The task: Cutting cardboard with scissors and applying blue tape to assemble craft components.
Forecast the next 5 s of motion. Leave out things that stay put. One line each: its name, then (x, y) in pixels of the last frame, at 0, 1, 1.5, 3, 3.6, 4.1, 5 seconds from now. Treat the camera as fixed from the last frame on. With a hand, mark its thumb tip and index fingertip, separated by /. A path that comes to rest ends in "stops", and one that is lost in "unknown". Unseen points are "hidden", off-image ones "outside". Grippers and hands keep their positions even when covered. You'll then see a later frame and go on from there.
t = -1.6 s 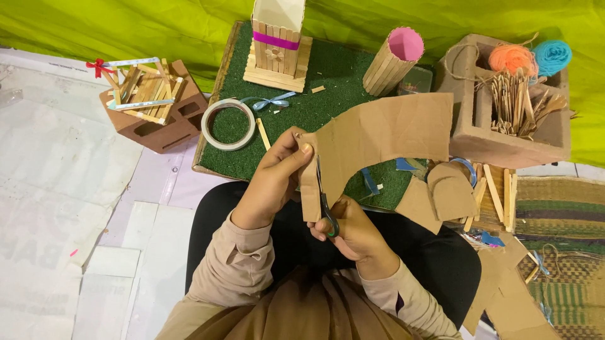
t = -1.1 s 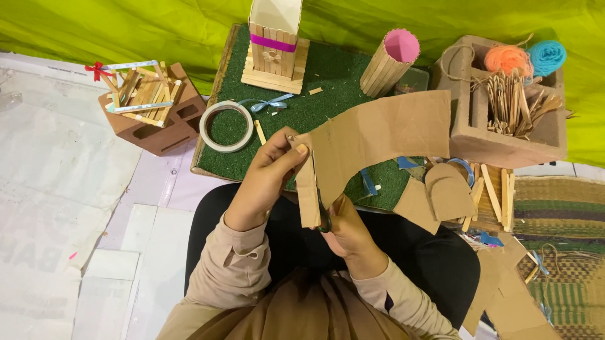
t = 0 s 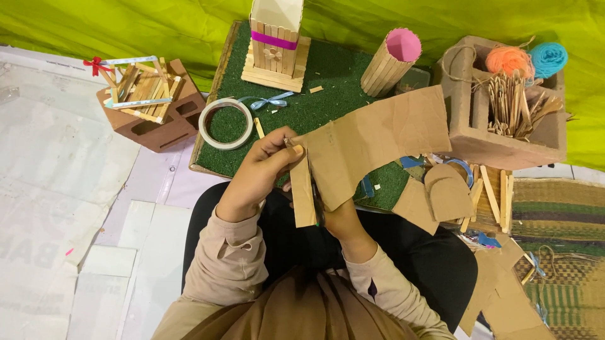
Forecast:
green-handled scissors: (317, 203) (313, 193) (312, 179) (441, 167) (411, 159) (404, 158) (404, 158)
long blue-backed cardboard sheet: (376, 138) (374, 143) (376, 144) (376, 144) (376, 144) (376, 144) (354, 148)
narrow cardboard strip: (302, 187) (294, 189) (293, 187) (159, 94) (289, 139) (378, 179) (510, 225)
left hand: (300, 149)/(300, 154) (298, 158)/(296, 160) (300, 156)/(302, 161) (138, 104)/(152, 106) (250, 119)/(259, 113) (308, 159)/(330, 128) (309, 132)/(313, 120)
right hand: (283, 204)/(299, 163) (315, 203)/(307, 177) (295, 199)/(294, 181) (436, 177)/(461, 152) (422, 165)/(424, 160) (366, 192)/(386, 171) (500, 230)/(507, 235)

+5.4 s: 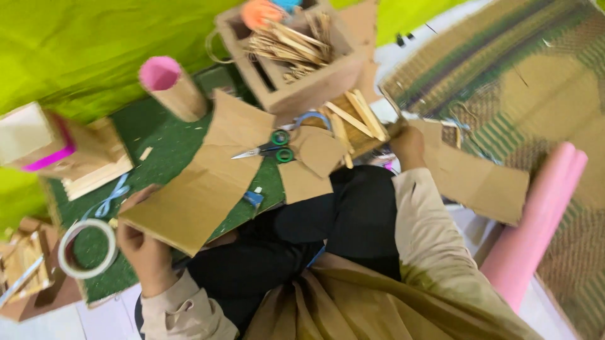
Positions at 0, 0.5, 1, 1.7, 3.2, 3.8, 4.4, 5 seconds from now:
long blue-backed cardboard sheet: (206, 184) (219, 173) (214, 170) (213, 170) (209, 169) (201, 171) (207, 175) (205, 168)
small blue cardboard scrap: (252, 199) (252, 199) (252, 199) (253, 198) (394, 118) hidden hidden hidden
square blue-backed cardboard piece: (302, 182) (302, 182) (302, 182) (302, 182) (302, 182) (287, 180) (345, 136) (383, 130)
left hand: (162, 210)/(149, 198) (158, 214)/(157, 207) (152, 219)/(156, 214) (142, 219)/(148, 217) (146, 210)/(144, 205) (132, 211)/(141, 209) (141, 217)/(144, 212) (140, 214)/(139, 203)
right hand: (395, 128)/(399, 135) (399, 114)/(401, 116) (257, 169)/(245, 155) (252, 222)/(248, 209) (386, 137)/(383, 135) (291, 195)/(284, 188) (358, 142)/(367, 145) (389, 133)/(398, 131)

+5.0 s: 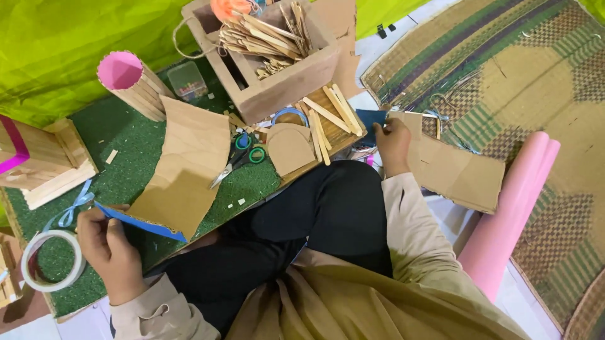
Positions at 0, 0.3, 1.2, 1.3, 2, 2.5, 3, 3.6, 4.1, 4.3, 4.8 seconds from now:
green-handled scissors: (236, 159) (236, 159) (234, 167) (232, 171) (211, 188) stops
long blue-backed cardboard sheet: (184, 172) (185, 173) (164, 189) (153, 198) (84, 189) (105, 186) (120, 182) (134, 175) (128, 183) (123, 189) (111, 188)
curved blue cardboard scrap: hidden hidden (206, 163) (206, 163) (206, 163) (209, 161) (352, 104) (371, 114) hidden hidden hidden
metal ruler: hidden hidden (230, 152) (230, 152) (230, 152) (230, 152) (230, 152) (230, 152) (225, 154) (226, 155) (204, 145)
left hand: (114, 226)/(112, 215) (117, 224)/(116, 215) (87, 244)/(99, 239) (74, 257)/(83, 252) (56, 276)/(62, 273) (66, 268)/(74, 264) (73, 267)/(63, 261) (79, 255)/(72, 248) (85, 254)/(77, 261) (82, 259)/(81, 261) (65, 261)/(78, 257)
right hand: (377, 125)/(385, 123) (375, 124)/(385, 120) (236, 178)/(224, 149) (235, 176)/(220, 150) (216, 207)/(205, 202) (224, 173)/(218, 162) (341, 94)/(343, 85) (371, 123)/(372, 119) (233, 161)/(231, 155) (233, 164)/(231, 155) (202, 145)/(198, 148)

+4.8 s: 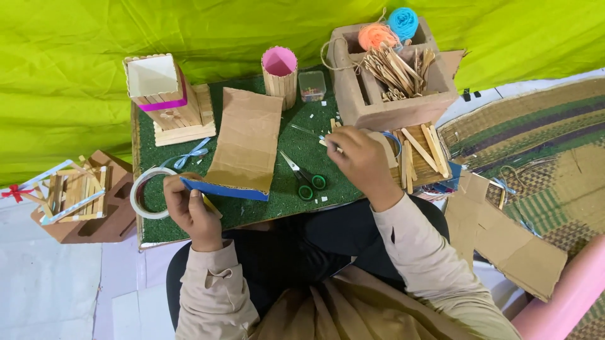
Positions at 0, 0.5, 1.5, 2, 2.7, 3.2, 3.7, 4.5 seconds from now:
long blue-backed cardboard sheet: (246, 144) (243, 146) (240, 144) (238, 149) (251, 163) (250, 175) (249, 178) (255, 173)
metal ruler: (320, 138) (392, 94) outside (345, 15) stops
left hand: (193, 187)/(199, 189) (191, 189)/(198, 190) (214, 194)/(210, 192) (224, 205)/(223, 204) (224, 193)/(226, 175) (228, 202)/(228, 195) (227, 196)/(231, 199) (230, 199)/(231, 189)
right hand: (329, 137)/(326, 138) (401, 96)/(400, 103) (363, 4)/(365, 4) (305, 131)/(298, 129) (277, 131)/(267, 123) (290, 156)/(269, 166) (266, 188)/(274, 162) (275, 188)/(279, 151)

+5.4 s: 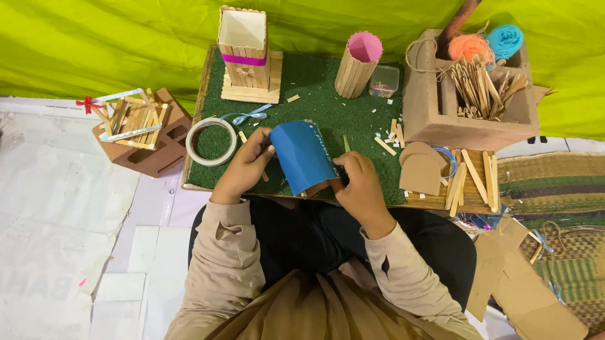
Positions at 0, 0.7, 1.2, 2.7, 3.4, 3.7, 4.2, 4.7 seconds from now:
long blue-backed cardboard sheet: (303, 158) (305, 153) (311, 153) (314, 152) (320, 159) (324, 156) stops
arch-shaped cardboard piece: (420, 173) (420, 173) (420, 173) (420, 173) (420, 168) (438, 169) (324, 195) (314, 190)
left hand: (272, 148)/(281, 140) (276, 137)/(287, 119) (278, 136)/(290, 123) (317, 183)/(294, 146) (294, 185)/(282, 145) (298, 187)/(292, 175) (285, 185)/(294, 173) (295, 187)/(299, 183)
right hand: (333, 170)/(331, 161) (327, 176)/(332, 149) (348, 176)/(324, 143) (360, 175)/(369, 143) (422, 171)/(453, 143) (453, 174)/(458, 166) (338, 196)/(339, 192) (331, 188)/(331, 182)

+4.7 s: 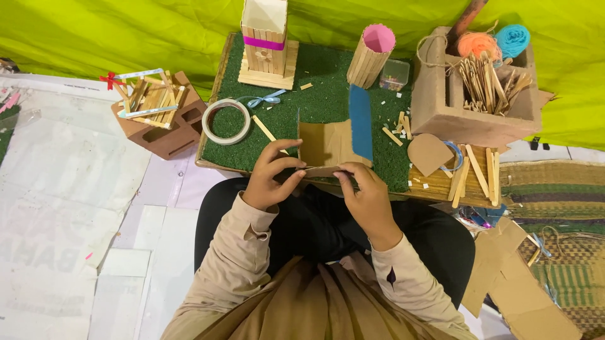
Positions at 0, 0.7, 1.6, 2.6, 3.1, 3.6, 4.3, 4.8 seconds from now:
long blue-backed cardboard sheet: (336, 138) (337, 139) (319, 129) (329, 124) (336, 125) (324, 131) stops
left hand: (303, 168)/(307, 163) (305, 167)/(305, 166) (304, 165)/(306, 163) (301, 164)/(305, 164) (304, 163)/(308, 163) (306, 164)/(310, 163) (307, 170)/(296, 140) (311, 169)/(304, 141)
right hand: (337, 172)/(338, 165) (362, 175)/(384, 177) (333, 175)/(345, 154) (368, 142)/(357, 126) (371, 98)/(351, 99) (333, 103)/(341, 107) (326, 106)/(335, 106) (326, 102)/(337, 95)

